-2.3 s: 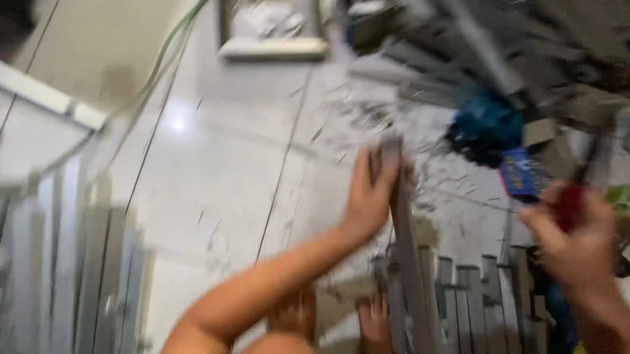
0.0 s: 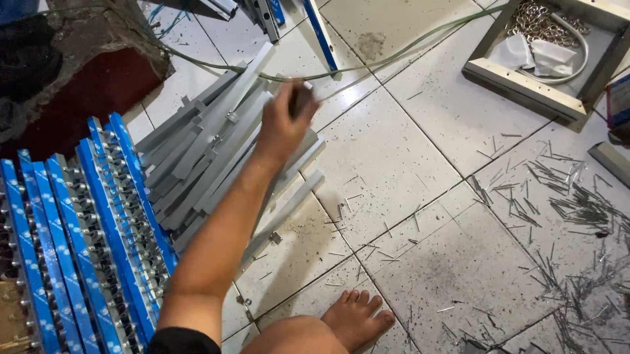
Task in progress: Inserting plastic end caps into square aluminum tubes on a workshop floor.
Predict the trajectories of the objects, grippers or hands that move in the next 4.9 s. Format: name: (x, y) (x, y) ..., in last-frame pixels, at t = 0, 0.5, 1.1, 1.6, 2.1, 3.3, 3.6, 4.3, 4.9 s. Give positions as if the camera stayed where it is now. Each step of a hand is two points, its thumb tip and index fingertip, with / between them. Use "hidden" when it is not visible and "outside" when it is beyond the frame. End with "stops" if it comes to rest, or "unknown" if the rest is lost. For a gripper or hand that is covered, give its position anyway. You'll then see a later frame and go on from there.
square aluminum tube: (298, 98) outside outside (597, 321) (601, 322) (416, 173) (447, 182) (518, 239) outside
black plastic end cap: hidden outside outside outside outside (476, 271) (500, 275) hidden hidden
left hand: (322, 108)/(313, 96) outside outside outside outside (421, 155)/(403, 145) (436, 185)/(417, 151) (597, 300)/(622, 276) outside

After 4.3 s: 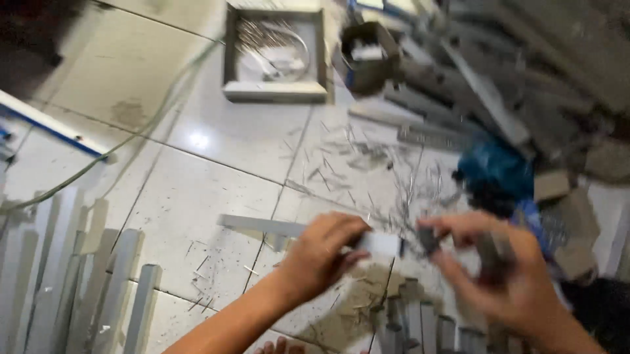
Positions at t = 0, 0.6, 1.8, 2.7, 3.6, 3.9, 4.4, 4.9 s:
red-handled pliers: (494, 258) (495, 291) (454, 296) (523, 298) outside outside outside outside
square aluminum tube: (310, 234) (383, 267) (324, 262) (367, 264) (358, 217) (421, 274) (415, 348) (416, 352)
black plastic end cap: (425, 239) (450, 255) hidden (453, 273) (399, 195) (413, 150) (397, 281) (400, 291)
left hand: (368, 250)/(366, 224) (398, 298)/(404, 273) (372, 299)/(378, 285) (392, 326)/(376, 280) (362, 252)/(358, 219) (426, 221)/(438, 215) outside (267, 259)/(273, 258)
right hand: (441, 256)/(443, 232) (485, 331)/(472, 295) (505, 342)/(482, 309) (547, 325)/(557, 295) (622, 301)/(629, 261) outside outside outside

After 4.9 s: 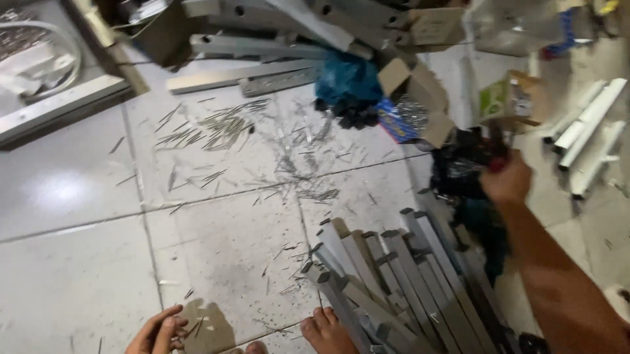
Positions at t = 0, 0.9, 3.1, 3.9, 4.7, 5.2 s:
red-handled pliers: (497, 152) (355, 116) hidden (365, 279) (406, 307) (404, 310)
tied black plastic bag: (463, 162) (315, 163) (202, 145) stops
square aluminum tube: hidden hidden outside (211, 346) (236, 337) (240, 335)
black plastic end cap: hidden hidden hidden (244, 302) (278, 291) (291, 292)
left hand: (171, 321)/(181, 313) (217, 333)/(218, 319) outside (258, 352)/(232, 300) (287, 349)/(258, 321) (287, 351)/(265, 318)
right hand: (487, 170)/(502, 157) (347, 141)/(350, 127) (326, 73)/(320, 77) (272, 318)/(300, 299) (319, 311)/(363, 318) (332, 313)/(366, 324)

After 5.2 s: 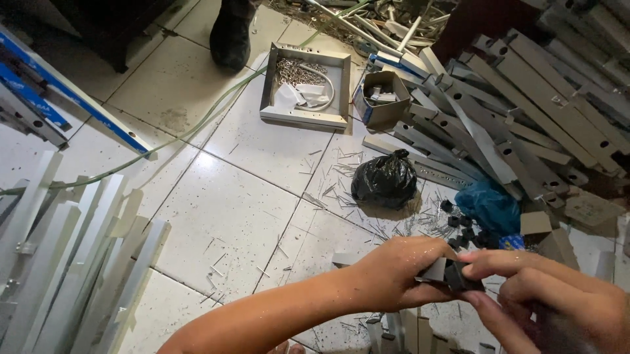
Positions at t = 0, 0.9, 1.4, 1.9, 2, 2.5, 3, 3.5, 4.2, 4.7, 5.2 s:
red-handled pliers: (551, 329) (530, 336) (547, 306) (560, 284) (517, 278) (525, 265) (521, 280) (517, 265) (466, 277) (476, 236) (451, 240)
square aluminum tube: (425, 270) (435, 282) (427, 280) (403, 250) (404, 250) (398, 263) (400, 265) (399, 265) (382, 267) (254, 210) (261, 227)
black plastic end cap: (461, 275) (474, 287) (470, 284) (447, 248) (449, 247) (447, 260) (450, 264) (451, 268) (373, 255) (339, 250) (339, 252)
left hand: (451, 298)/(450, 270) (454, 310)/(456, 290) (452, 306)/(449, 281) (429, 270)/(428, 262) (428, 264)/(425, 263) (428, 275)/(426, 272) (426, 276)/(420, 273) (424, 292)/(423, 272) (422, 284)/(425, 261) (233, 194)/(219, 187) (285, 234)/(268, 211)
right hand: (479, 309)/(514, 321) (488, 317)/(518, 330) (469, 303)/(506, 337) (519, 325)/(520, 288) (533, 323)/(499, 289) (524, 319)/(532, 266) (526, 305)/(531, 284) (536, 316)/(535, 285) (509, 321)/(497, 275) (477, 257)/(484, 250) (459, 255)/(464, 244)

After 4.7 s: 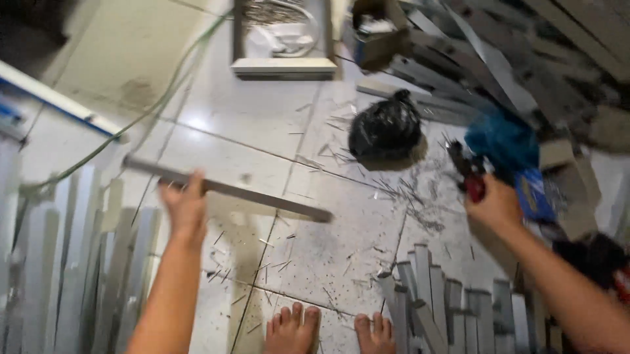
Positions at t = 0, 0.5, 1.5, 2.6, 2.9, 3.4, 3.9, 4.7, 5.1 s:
red-handled pliers: (468, 175) (443, 182) (573, 250) (568, 272) (579, 268) (515, 223) (534, 237) (452, 210) (499, 190)
square aluminum tube: (228, 190) (239, 209) (400, 253) (407, 264) (405, 276) (369, 261) (359, 249) (355, 240) (339, 190)
black plastic end cap: hidden hidden (456, 242) (469, 251) (469, 260) (435, 234) (431, 217) (392, 176) (378, 161)
left hand: (200, 178)/(182, 173) (267, 210)/(243, 190) (421, 265)/(432, 235) (440, 274)/(448, 245) (442, 281)/(451, 257) (420, 258)/(421, 236) (413, 241)/(414, 224) (407, 232)/(407, 221) (372, 192)/(376, 178)
right hand: (469, 197)/(476, 187) (451, 196)/(456, 185) (465, 274)/(474, 244) (467, 275)/(497, 259) (466, 284)/(479, 247) (522, 268)/(525, 236) (500, 258)/(505, 238) (488, 249)/(480, 220) (482, 235)/(485, 214)

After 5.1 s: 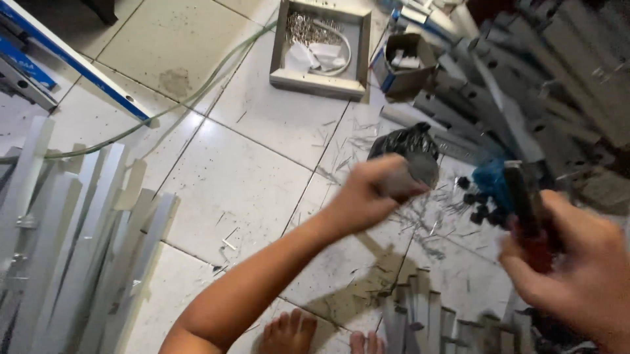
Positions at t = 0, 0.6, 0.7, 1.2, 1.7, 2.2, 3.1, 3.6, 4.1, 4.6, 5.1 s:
red-handled pliers: (527, 216) (473, 275) (483, 317) (478, 211) (449, 167) (498, 170) (622, 242) (615, 248) (526, 273) (612, 263) (532, 255)
square aluminum tube: (399, 182) (464, 252) (473, 290) (455, 292) (455, 292) (455, 292) hidden hidden hidden hidden hidden
square aluminum tube: hidden hidden hidden (146, 203) (159, 216) (156, 190) (430, 215) (439, 236) (441, 235) (434, 231) (433, 231)
square aluminum tube: (148, 251) (148, 251) (148, 251) (159, 213) (172, 223) (162, 246) stops
black plastic end cap: (423, 170) (452, 176) (463, 219) (441, 254) (441, 254) (441, 254) hidden hidden hidden hidden hidden
black plastic end cap: hidden hidden hidden hidden hidden (476, 178) (474, 208) (488, 239) (491, 235) (481, 232) (481, 236)
left hand: (417, 194)/(421, 183) (402, 221)/(400, 182) (331, 211)/(331, 175) (156, 231)/(139, 207) (173, 237)/(147, 216) (168, 189)/(153, 177) (436, 235)/(445, 206) (436, 251)/(451, 224) (436, 248)/(449, 221) (429, 247)/(443, 220) (427, 246)/(442, 219)
right hand: (504, 254)/(510, 235) (453, 309)/(463, 284) (469, 353)/(478, 324) (478, 228)/(485, 220) (455, 184)/(464, 175) (477, 185)/(485, 180) (493, 230)/(542, 223) (510, 257)/(515, 237) (492, 268)/(516, 253) (549, 278)/(558, 248) (527, 290)/(528, 264)

